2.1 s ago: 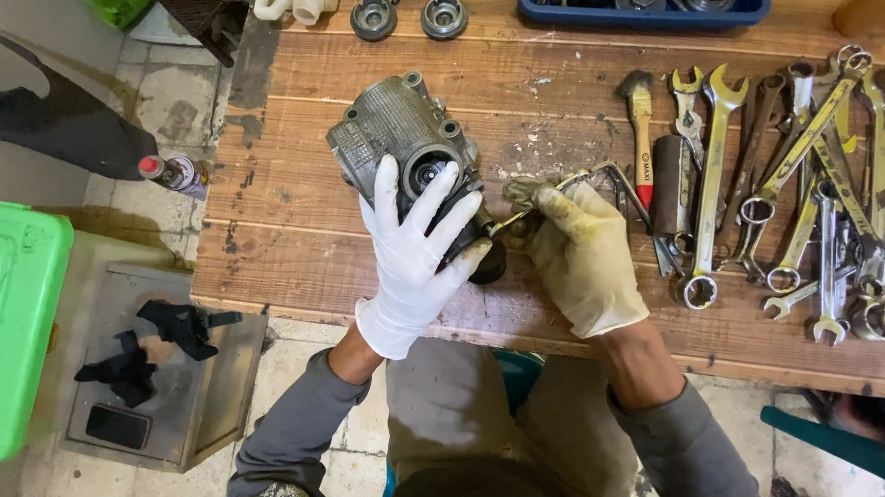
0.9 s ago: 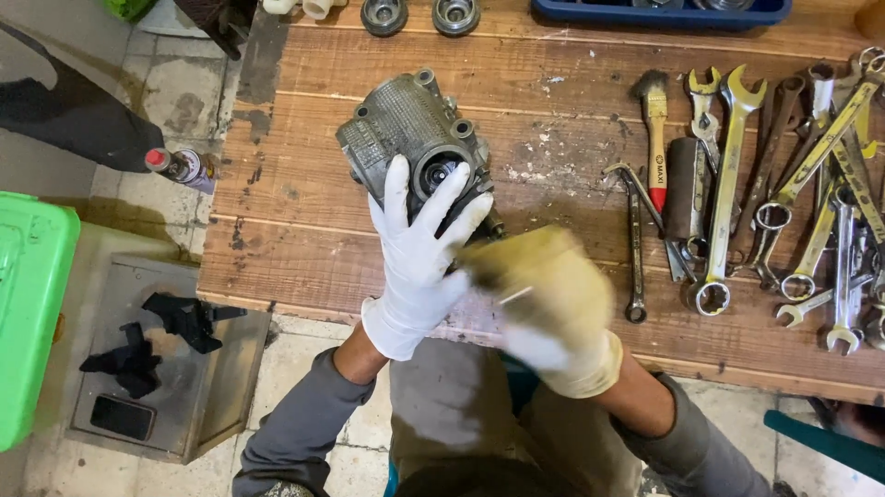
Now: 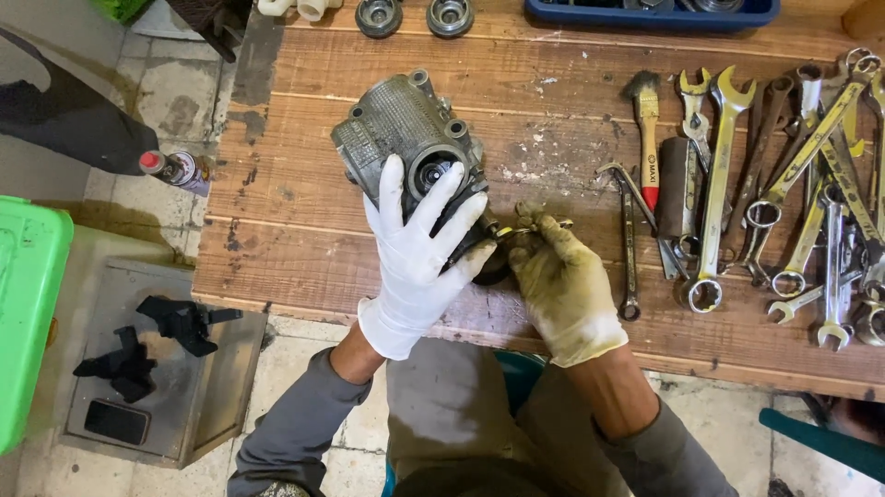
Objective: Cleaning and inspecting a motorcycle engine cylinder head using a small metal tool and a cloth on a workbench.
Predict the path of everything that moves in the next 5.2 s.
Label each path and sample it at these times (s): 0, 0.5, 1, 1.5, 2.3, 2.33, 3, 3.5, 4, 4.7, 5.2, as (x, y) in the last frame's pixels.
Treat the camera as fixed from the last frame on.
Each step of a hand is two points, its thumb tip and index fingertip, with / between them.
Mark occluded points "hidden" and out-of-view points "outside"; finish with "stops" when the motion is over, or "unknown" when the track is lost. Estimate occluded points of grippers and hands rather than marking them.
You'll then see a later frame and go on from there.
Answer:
small silver combination wrench: (534, 228) (501, 216) (541, 187) (559, 215) (547, 202) (547, 203) (432, 269) (574, 214) (542, 222) (459, 265) (560, 213)
left hand: (492, 239)/(483, 200) (483, 243)/(478, 210) (491, 241)/(481, 200) (491, 241)/(484, 199) (493, 240)/(484, 199) (493, 240)/(484, 198) (470, 227)/(486, 208) (494, 243)/(483, 199) (495, 244)/(485, 198) (436, 223)/(423, 179) (495, 240)/(485, 200)
right hand: (545, 221)/(533, 208) (496, 219)/(482, 203) (526, 182)/(529, 161) (566, 201)/(553, 191) (543, 191)/(535, 193) (542, 192)/(534, 195) (456, 253)/(445, 244) (582, 206)/(581, 201) (557, 212)/(542, 204) (480, 250)/(434, 216) (570, 199)/(561, 196)

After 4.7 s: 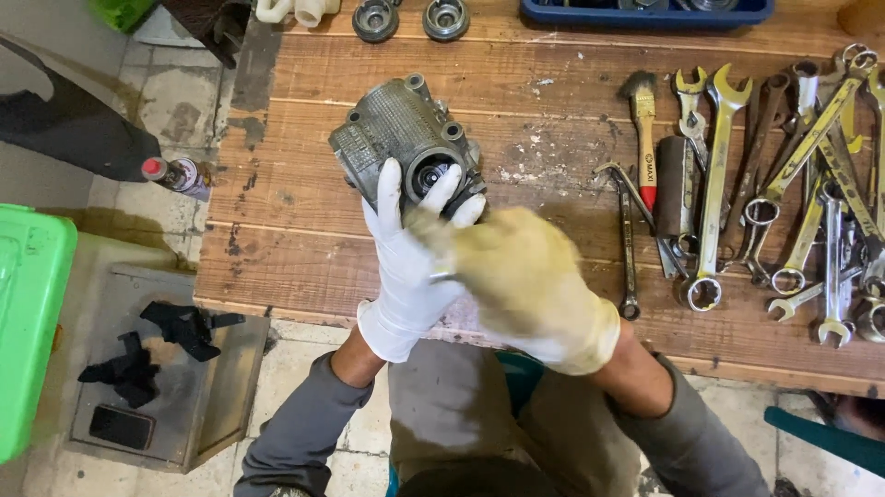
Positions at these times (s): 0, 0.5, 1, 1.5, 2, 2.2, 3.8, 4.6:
small silver combination wrench: (456, 265) (555, 211) (537, 224) (545, 213) (576, 229) (567, 215) (489, 292) (546, 210)
left hand: (432, 223)/(419, 180) (491, 239)/(480, 200) (492, 242)/(480, 199) (485, 243)/(479, 205) (491, 242)/(480, 199) (490, 242)/(480, 198) (476, 227)/(480, 200) (488, 240)/(479, 200)
right hand: (477, 249)/(431, 216) (565, 196)/(556, 194) (554, 218)/(532, 207) (512, 208)/(509, 194) (580, 227)/(570, 195) (581, 198)/(576, 201) (502, 270)/(483, 258) (555, 193)/(544, 187)

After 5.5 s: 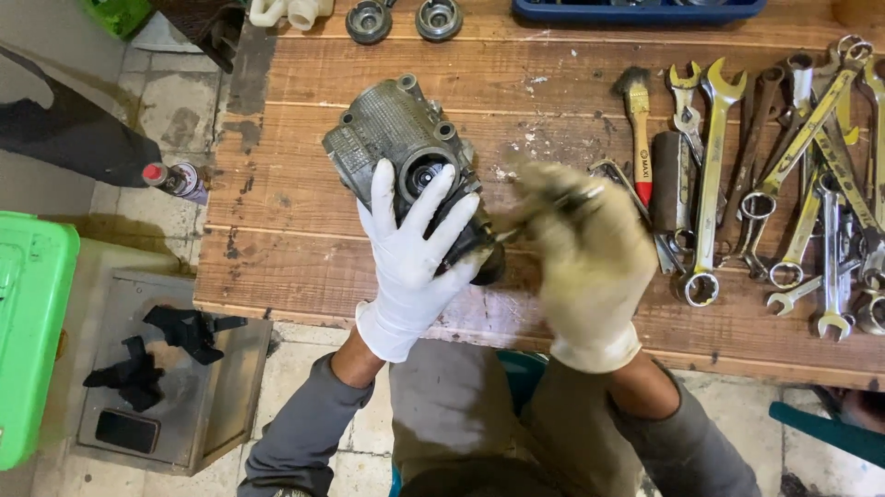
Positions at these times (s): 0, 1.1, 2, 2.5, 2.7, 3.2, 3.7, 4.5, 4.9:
small silver combination wrench: (550, 214) (528, 230) (576, 254) (543, 222) (531, 226) (536, 220) (429, 276) (536, 222) (532, 223)
left hand: (484, 244)/(473, 200) (484, 244)/(474, 200) (487, 247)/(473, 202) (487, 245)/(474, 202) (485, 244)/(474, 201) (483, 246)/(473, 203) (428, 234)/(408, 181) (486, 243)/(474, 200) (486, 246)/(474, 200)
right hand: (525, 209)/(534, 179) (538, 229)/(529, 222) (519, 256)/(516, 255) (561, 209)/(550, 201) (547, 215)/(521, 203) (542, 203)/(530, 191) (447, 251)/(427, 222) (548, 204)/(539, 193) (543, 210)/(527, 197)

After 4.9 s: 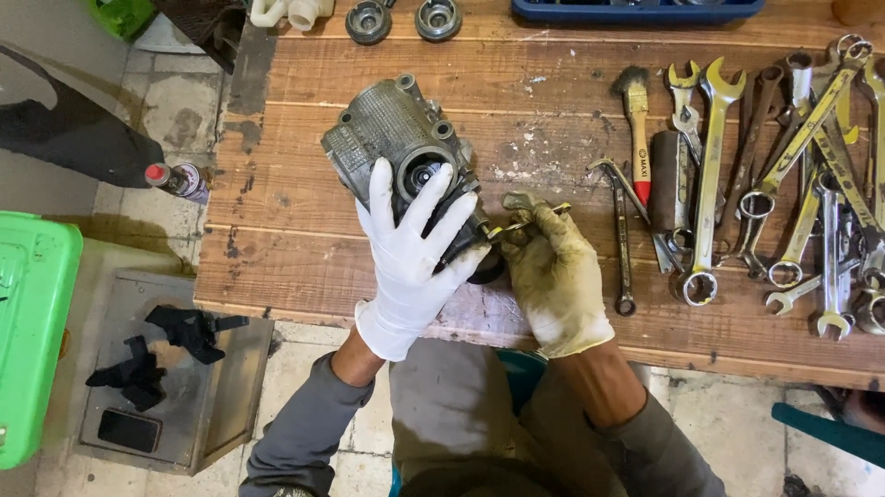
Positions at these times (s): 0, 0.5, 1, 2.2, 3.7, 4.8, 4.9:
small silver combination wrench: (530, 221) (421, 266) (564, 181) (556, 212) stops
left hand: (484, 244)/(472, 198) (455, 225)/(452, 202) (493, 248)/(475, 200) (448, 266)/(446, 198) (427, 207)/(340, 151) stops
right hand: (541, 208)/(525, 195) (470, 246)/(444, 213) (549, 193)/(557, 176) (486, 241)/(494, 233) (501, 216)/(504, 222) (562, 206)/(561, 193) (558, 207)/(560, 196)

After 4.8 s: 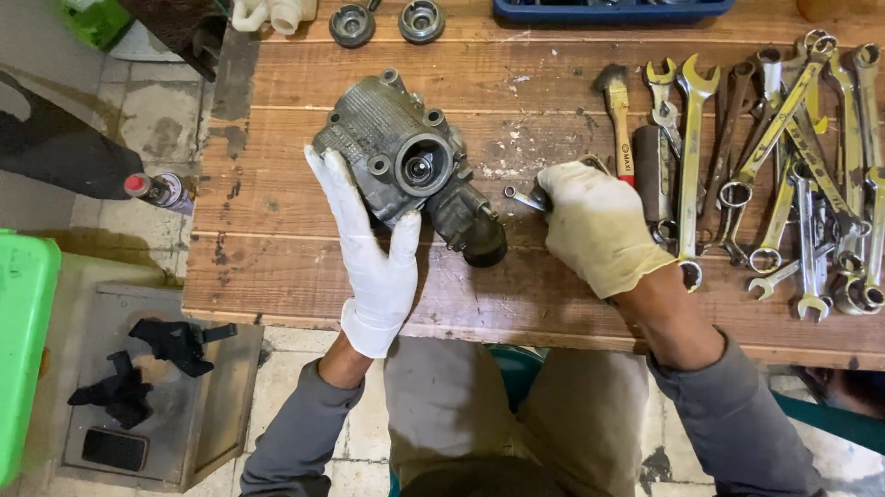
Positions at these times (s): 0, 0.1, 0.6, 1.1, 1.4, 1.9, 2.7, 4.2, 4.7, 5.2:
small silver combination wrench: (545, 207) (544, 208) (586, 167) (556, 190) (540, 199) (530, 206) (528, 207) (566, 191) (536, 199) (532, 197)
left hand: (415, 208)/(330, 153) (415, 207)/(331, 154) (439, 227)/(367, 175) (487, 246)/(467, 193) (485, 245)/(466, 192) (489, 247)/(485, 201) (490, 250)/(493, 208) (478, 244)/(487, 215) stops
right hand: (549, 202)/(548, 189) (545, 203)/(546, 192) (573, 194)/(574, 166) (557, 183)/(563, 192) (544, 195)/(531, 174) (525, 209)/(504, 189) (533, 211)/(525, 198) (563, 174)/(577, 203) (538, 187)/(516, 175) (529, 187)/(511, 179)

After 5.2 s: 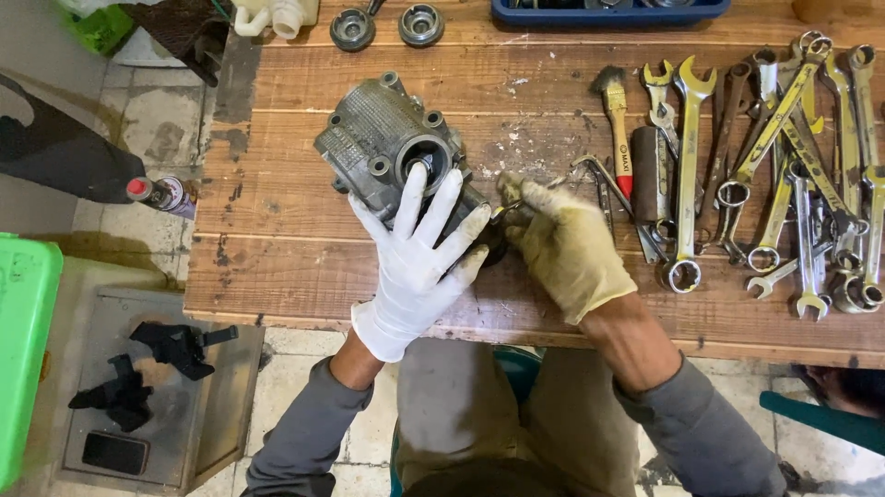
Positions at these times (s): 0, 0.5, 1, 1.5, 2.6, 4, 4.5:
right hand: (527, 188)/(509, 179) (502, 212)/(483, 178) (549, 184)/(545, 161) (540, 193)/(534, 176) (526, 194)/(513, 185) (536, 194)/(520, 170) (537, 198)/(511, 184)

